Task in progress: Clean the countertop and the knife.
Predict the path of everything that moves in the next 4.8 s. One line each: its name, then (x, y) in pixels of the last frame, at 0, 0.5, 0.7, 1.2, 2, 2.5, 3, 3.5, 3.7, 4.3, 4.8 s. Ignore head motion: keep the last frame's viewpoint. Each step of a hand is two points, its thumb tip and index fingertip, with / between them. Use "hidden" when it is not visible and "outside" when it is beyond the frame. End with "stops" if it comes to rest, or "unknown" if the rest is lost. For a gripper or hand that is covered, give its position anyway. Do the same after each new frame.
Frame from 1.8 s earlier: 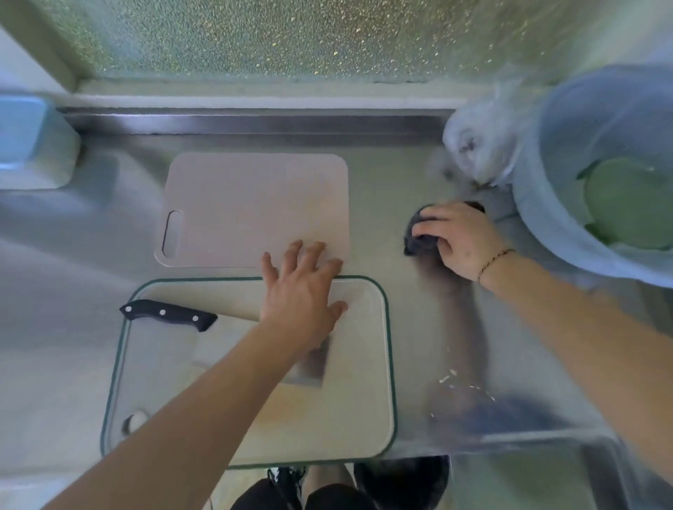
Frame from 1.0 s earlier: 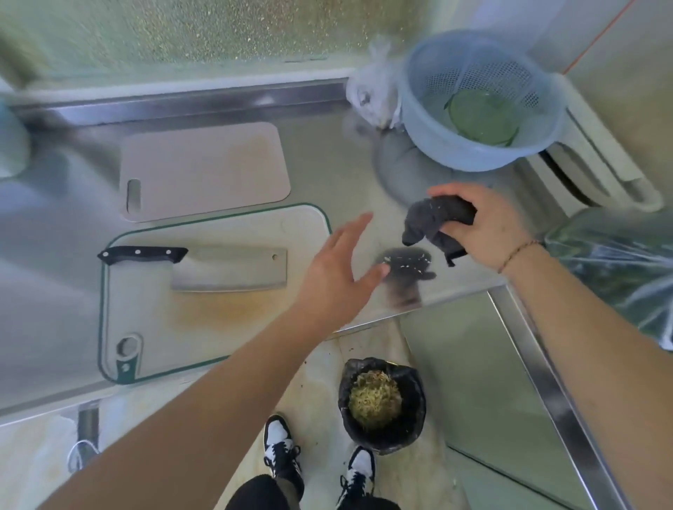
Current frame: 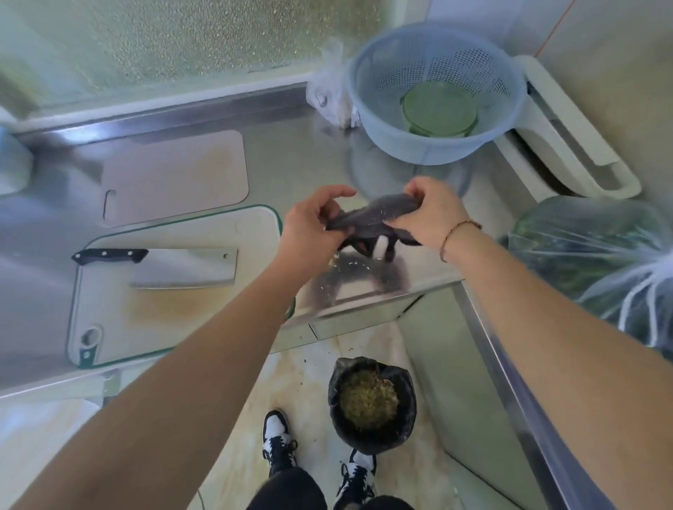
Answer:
grey and reddish-brown cleaning cloth: (373, 221) (366, 206) (375, 201) (368, 202) (344, 283) (375, 383) (385, 474) (391, 466) (391, 462) outside (463, 468)
trash bin with black liner: (372, 404) (372, 404) (372, 404) (372, 404) (372, 404) (372, 404) (372, 404) (372, 404) (372, 406) (363, 460) (378, 404)
left hand: (345, 234)/(353, 195) (329, 182)/(331, 186) (324, 182)/(324, 184) (308, 193)/(315, 193) (352, 279)/(356, 254) (362, 366)/(372, 352) (342, 435)/(347, 435) (333, 402)/(333, 396) (332, 405)/(333, 401) (297, 466)/(308, 462) (319, 439)/(311, 433)
right hand: (387, 221)/(404, 210) (418, 185)/(406, 165) (429, 180)/(429, 178) (407, 197)/(417, 195) (365, 270)/(380, 240) (399, 378)/(396, 392) (395, 456)/(385, 454) (394, 434)/(395, 444) (395, 437)/(395, 446) (418, 502)/outside (437, 428)/(447, 440)

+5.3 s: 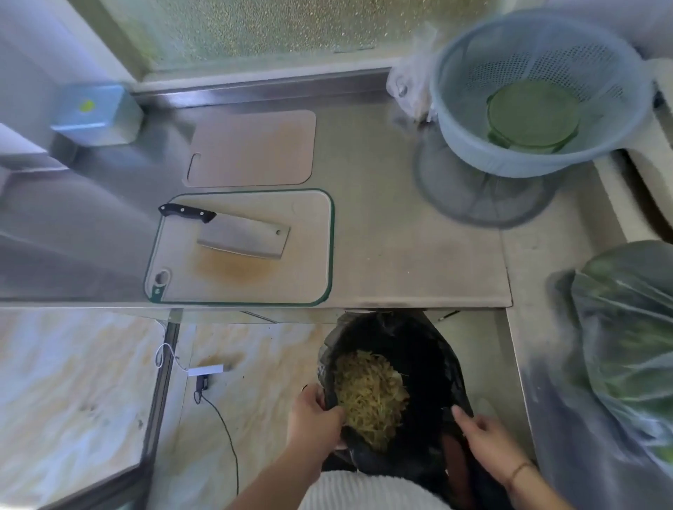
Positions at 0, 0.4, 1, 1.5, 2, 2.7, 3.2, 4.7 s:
grey and reddish-brown cleaning cloth: (465, 468) (488, 262) (362, 218) (335, 227) (394, 297) (466, 274) (458, 322) (469, 468)
trash bin with black liner: (391, 394) (386, 382) (391, 371) (379, 371) (382, 373) (398, 374) (410, 375) (379, 399)
left hand: (335, 421)/(329, 412) (331, 417)/(333, 407) (345, 413)/(343, 401) (339, 408)/(333, 397) (343, 409)/(335, 399) (355, 408)/(347, 399) (364, 406)/(354, 397) (322, 420)/(321, 404)
right hand: (450, 408)/(464, 439) (485, 266)/(492, 220) (356, 226)/(351, 215) (340, 230)/(340, 235) (400, 299)/(377, 289) (494, 267)/(468, 242) (474, 323)/(448, 301) (455, 417)/(467, 454)

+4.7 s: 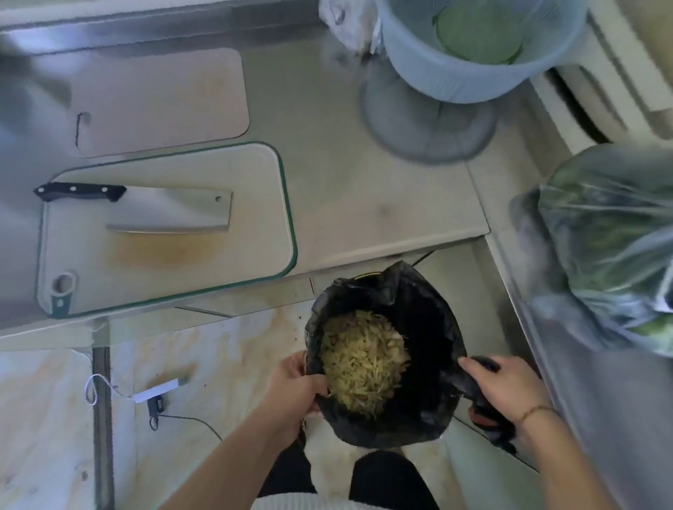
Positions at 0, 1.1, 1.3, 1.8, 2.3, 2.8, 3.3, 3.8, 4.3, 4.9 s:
grey and reddish-brown cleaning cloth: (482, 397) (397, 395) (391, 394) (384, 423) (412, 498) outside outside outside outside outside
trash bin with black liner: (385, 355) (368, 368) (365, 367) (368, 359) (368, 359) (368, 359) hidden hidden hidden hidden
left hand: (324, 397)/(321, 380) (333, 359)/(334, 356) (325, 357)/(331, 353) (382, 400)/(384, 409) (402, 458)/(423, 467) outside outside outside outside outside
right hand: (458, 353)/(476, 385) (400, 371)/(398, 382) (392, 372)/(391, 382) (398, 389)/(389, 412) outside outside unknown

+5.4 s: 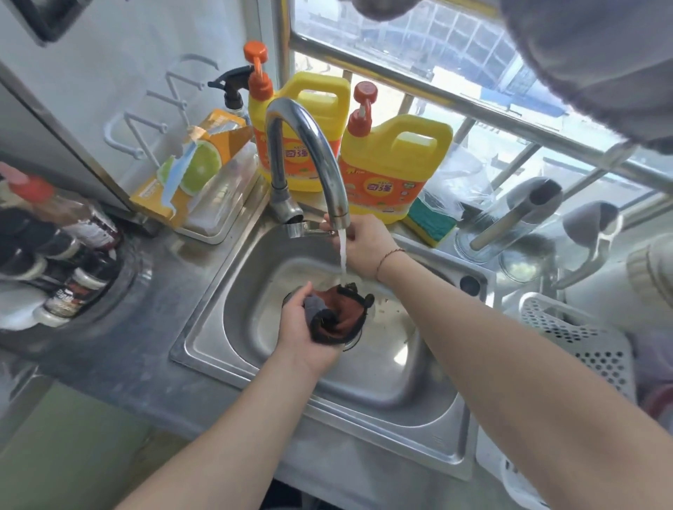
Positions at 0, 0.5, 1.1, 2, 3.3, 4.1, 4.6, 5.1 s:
grey and reddish-brown cleaning cloth: (336, 313) (344, 305) (330, 299) (334, 292) (339, 323) (346, 315) (335, 313) (336, 291)
left hand: (319, 278)/(342, 282) (345, 283)/(356, 283) (332, 296)/(344, 295) (341, 280)/(355, 293) (340, 317)/(335, 309) (325, 304)/(326, 305) (349, 316)/(348, 290) (349, 290)/(346, 291)
right hand: (341, 239)/(319, 228) (348, 238)/(340, 235) (339, 289)/(336, 303) (324, 278)/(331, 298) (354, 289)/(356, 305) (383, 273)/(377, 293) (329, 308)/(326, 290) (325, 232)/(331, 236)

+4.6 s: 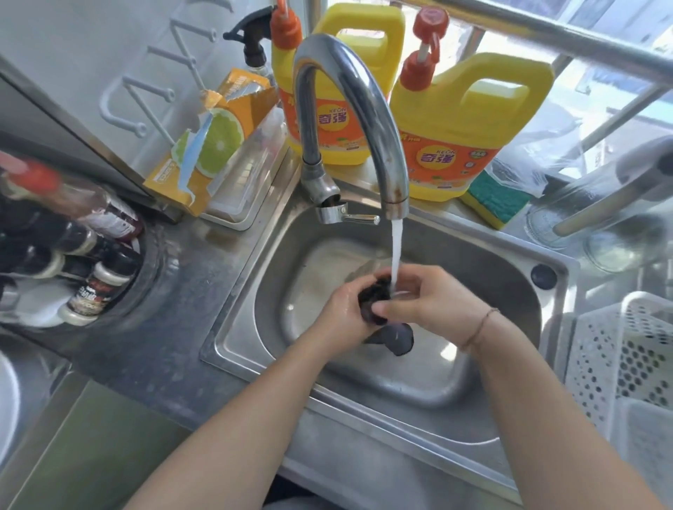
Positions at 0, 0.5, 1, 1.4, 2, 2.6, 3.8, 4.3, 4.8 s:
grey and reddish-brown cleaning cloth: (381, 313) (380, 285) (385, 283) (388, 285) (354, 303) (409, 355) (396, 362) (378, 328) (381, 324)
chrome faucet lever: (357, 218) (352, 214) (357, 186) stops
left hand: (395, 314)/(394, 283) (396, 284)/(393, 285) (407, 281)/(403, 281) (407, 265)/(407, 271) (293, 230)/(310, 245) (328, 337)/(371, 286) (362, 329)/(394, 312) (362, 336)/(365, 340) (383, 341)/(385, 328)
right hand: (375, 311)/(370, 288) (368, 217)/(375, 221) (394, 186)/(387, 186) (365, 329)/(371, 287) (380, 337)/(381, 340) (402, 351)/(383, 351) (356, 380)/(381, 363) (390, 324)/(383, 331) (387, 329)/(395, 326)

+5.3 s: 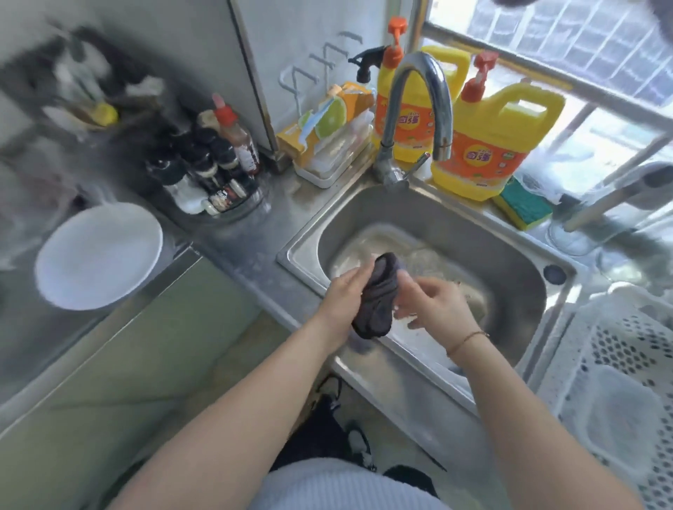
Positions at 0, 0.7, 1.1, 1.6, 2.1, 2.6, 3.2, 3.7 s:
grey and reddish-brown cleaning cloth: (376, 297) outside outside outside outside outside hidden hidden
left hand: (375, 264)/(389, 277) outside outside outside unknown
right hand: (393, 280)/(391, 300) outside outside outside outside unknown

